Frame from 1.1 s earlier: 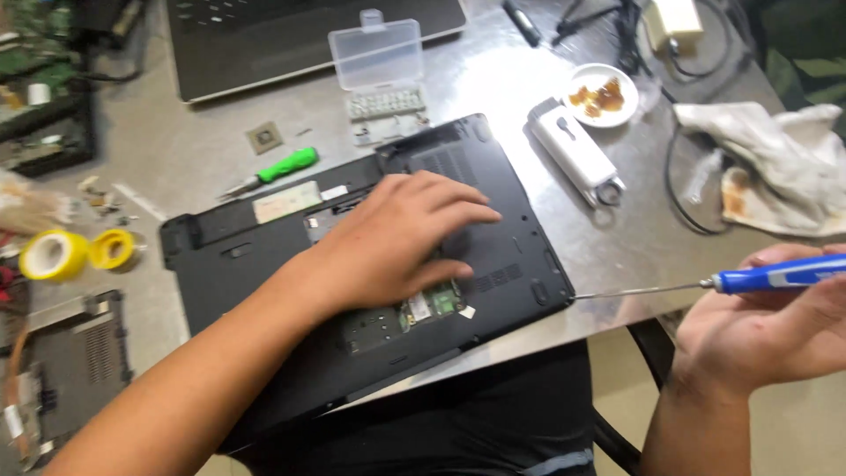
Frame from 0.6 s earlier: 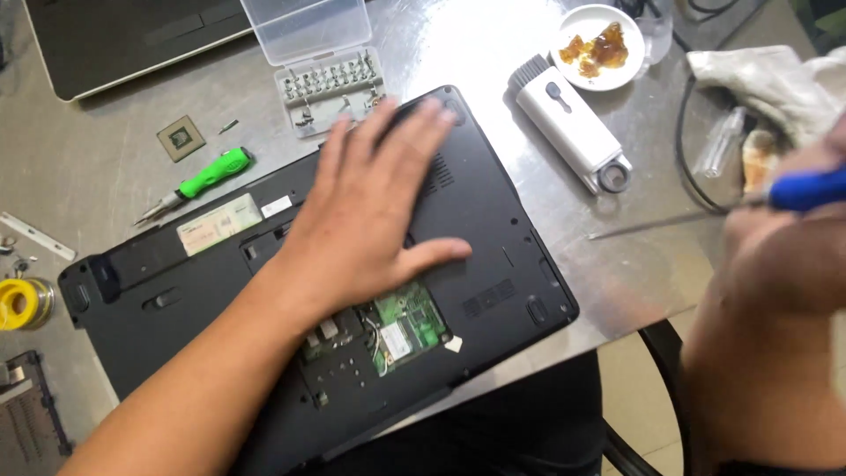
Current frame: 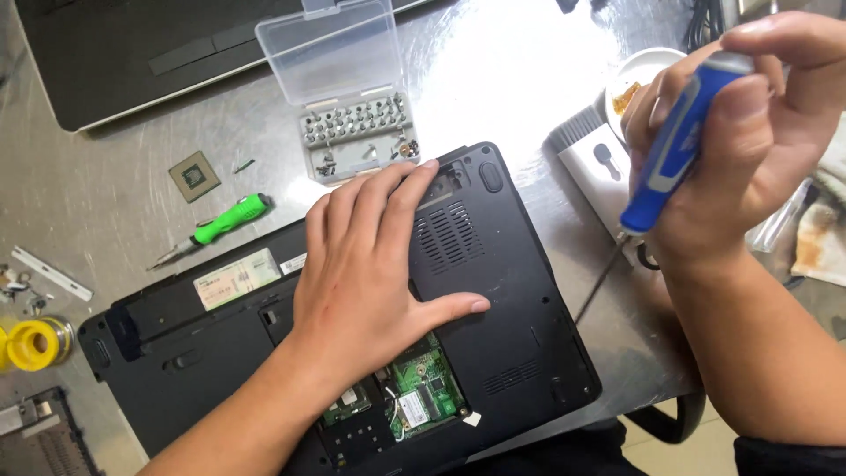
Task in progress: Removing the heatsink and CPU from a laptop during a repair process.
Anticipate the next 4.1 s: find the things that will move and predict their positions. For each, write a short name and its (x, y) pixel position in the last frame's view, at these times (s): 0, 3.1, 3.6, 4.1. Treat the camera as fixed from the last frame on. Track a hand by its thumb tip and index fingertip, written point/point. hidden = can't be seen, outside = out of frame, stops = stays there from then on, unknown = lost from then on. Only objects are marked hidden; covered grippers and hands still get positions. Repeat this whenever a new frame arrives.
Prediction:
blue-handled screwdriver: (648, 205) (668, 115) (658, 144) (594, 225)
left hand: (488, 309)/(430, 165) (368, 203)/(370, 169) (372, 220)/(377, 183) (357, 229)/(373, 200)
right hand: (748, 81)/(741, 50) (809, 96)/(788, 52) outside (613, 147)/(605, 170)

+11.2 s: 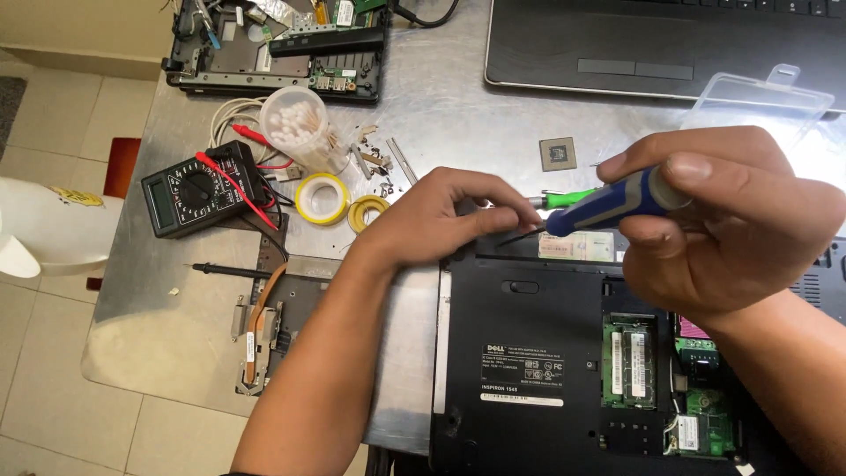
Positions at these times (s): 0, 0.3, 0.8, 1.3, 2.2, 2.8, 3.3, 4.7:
blue-handled screwdriver: (588, 212) (578, 223) (551, 218) (571, 212) (563, 228) (562, 206) (569, 196) (568, 197)
left hand: (520, 217)/(538, 214) (519, 240)/(532, 233) (516, 239)/(532, 229) (526, 230)/(522, 226) (522, 228)/(519, 217) (522, 229)/(519, 196) (520, 231)/(518, 189) (514, 224)/(522, 188)
right hand: (636, 214)/(679, 158) (591, 236)/(630, 184) (540, 224)/(574, 180) (546, 239)/(554, 182) (571, 209)/(516, 197) (540, 231)/(529, 174) (525, 204)/(543, 159) (555, 205)/(530, 123)

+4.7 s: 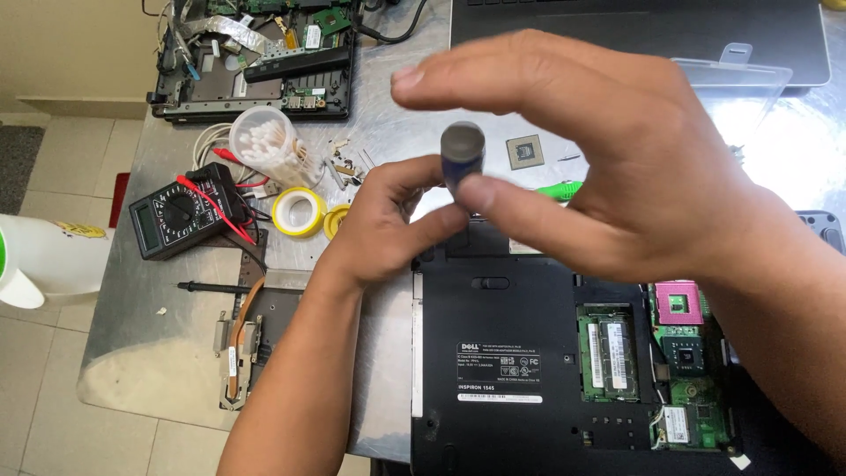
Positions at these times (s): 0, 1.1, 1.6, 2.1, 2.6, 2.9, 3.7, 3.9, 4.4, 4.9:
blue-handled screwdriver: (463, 165) (465, 176) (470, 166) (772, 288) outside outside outside stops
black Dell laptop with open underside: (627, 341) (627, 341) (627, 341) (638, 347) (641, 368) (664, 391) (653, 384) (655, 393) (658, 389) (647, 370)
left hand: (463, 213)/(474, 180) (435, 252)/(444, 208) (436, 264)/(444, 222) (486, 278)/(493, 200) (489, 289)/(506, 228) (493, 289)/(504, 213) outside/(462, 404) outside/(468, 417) outside/(469, 439) outside/(466, 423)
right hand: (460, 177)/(422, 99) (465, 156)/(440, 128) (464, 152)/(449, 136) unknown

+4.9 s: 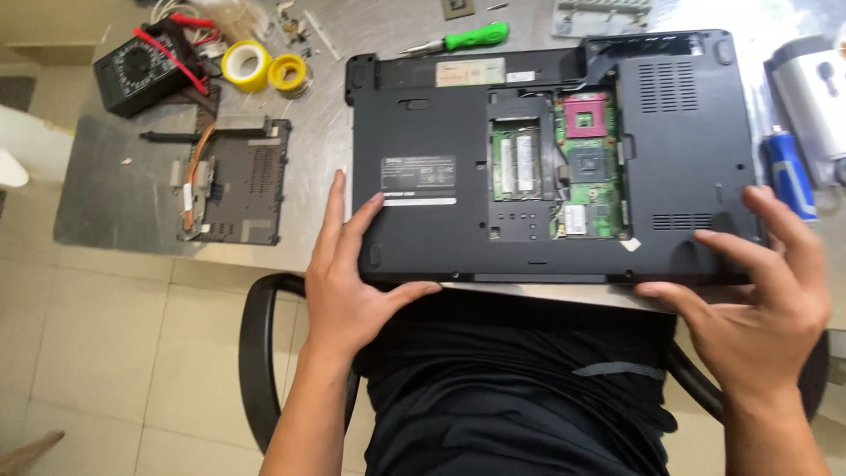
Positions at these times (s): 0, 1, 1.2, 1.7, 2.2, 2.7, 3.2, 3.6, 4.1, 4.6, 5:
black Dell laptop with open underside: (545, 161) (548, 151) (554, 148) (563, 138) (568, 139) (569, 143) (562, 139) (566, 145) (604, 146) (601, 148) (616, 143)
left hand: (439, 284)/(379, 197) (486, 288)/(493, 239) (488, 285)/(495, 237) (483, 293)/(510, 207) (485, 301)/(510, 206) (488, 294)/(512, 206) (498, 293)/(507, 198) (498, 291)/(507, 198) (559, 288)/(596, 208) (594, 292)/(626, 230) (608, 278)/(645, 232)
right hand: (647, 284)/(712, 233) (593, 300)/(607, 221) (586, 292)/(608, 234) (585, 295)/(611, 239) (587, 297)/(611, 241) (585, 296)/(613, 243) (587, 294)/(612, 240) (588, 300)/(613, 237) outside (745, 192)/(784, 151) (779, 240)/(816, 182)

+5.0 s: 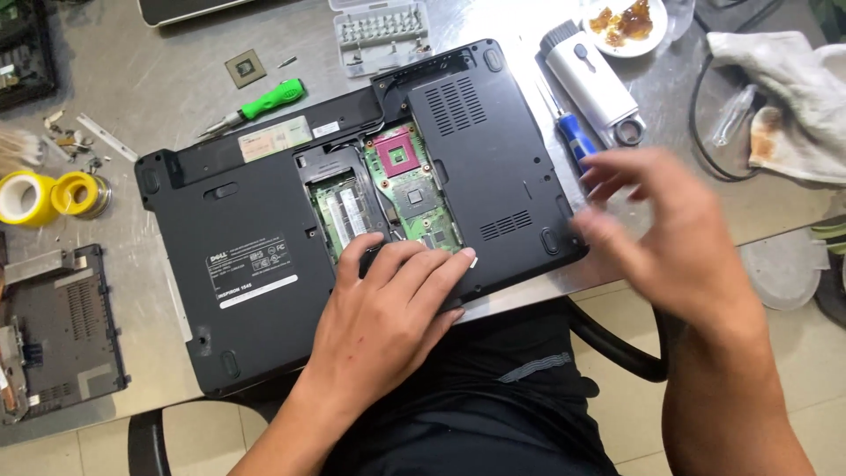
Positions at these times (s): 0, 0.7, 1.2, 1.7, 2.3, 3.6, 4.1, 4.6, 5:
black Dell laptop with open underside: (360, 216) (366, 213) (378, 215) (391, 213) (393, 210) (371, 202) stops
left hand: (455, 301)/(465, 253) (465, 307)/(470, 252) (462, 307)/(487, 259) (462, 312)/(483, 262) (463, 309)/(486, 263) (495, 277)/(554, 238) (509, 268)/(552, 244) (526, 283)/(511, 238) (526, 280)/(539, 238)
right hand: (577, 218)/(584, 161) (549, 268)/(573, 217) (569, 274)/(565, 202) (569, 203)/(542, 167) (567, 211)/(561, 191) (559, 239)/(551, 196) (556, 192)/(551, 194) (561, 215)/(543, 189) (574, 208)/(558, 183)

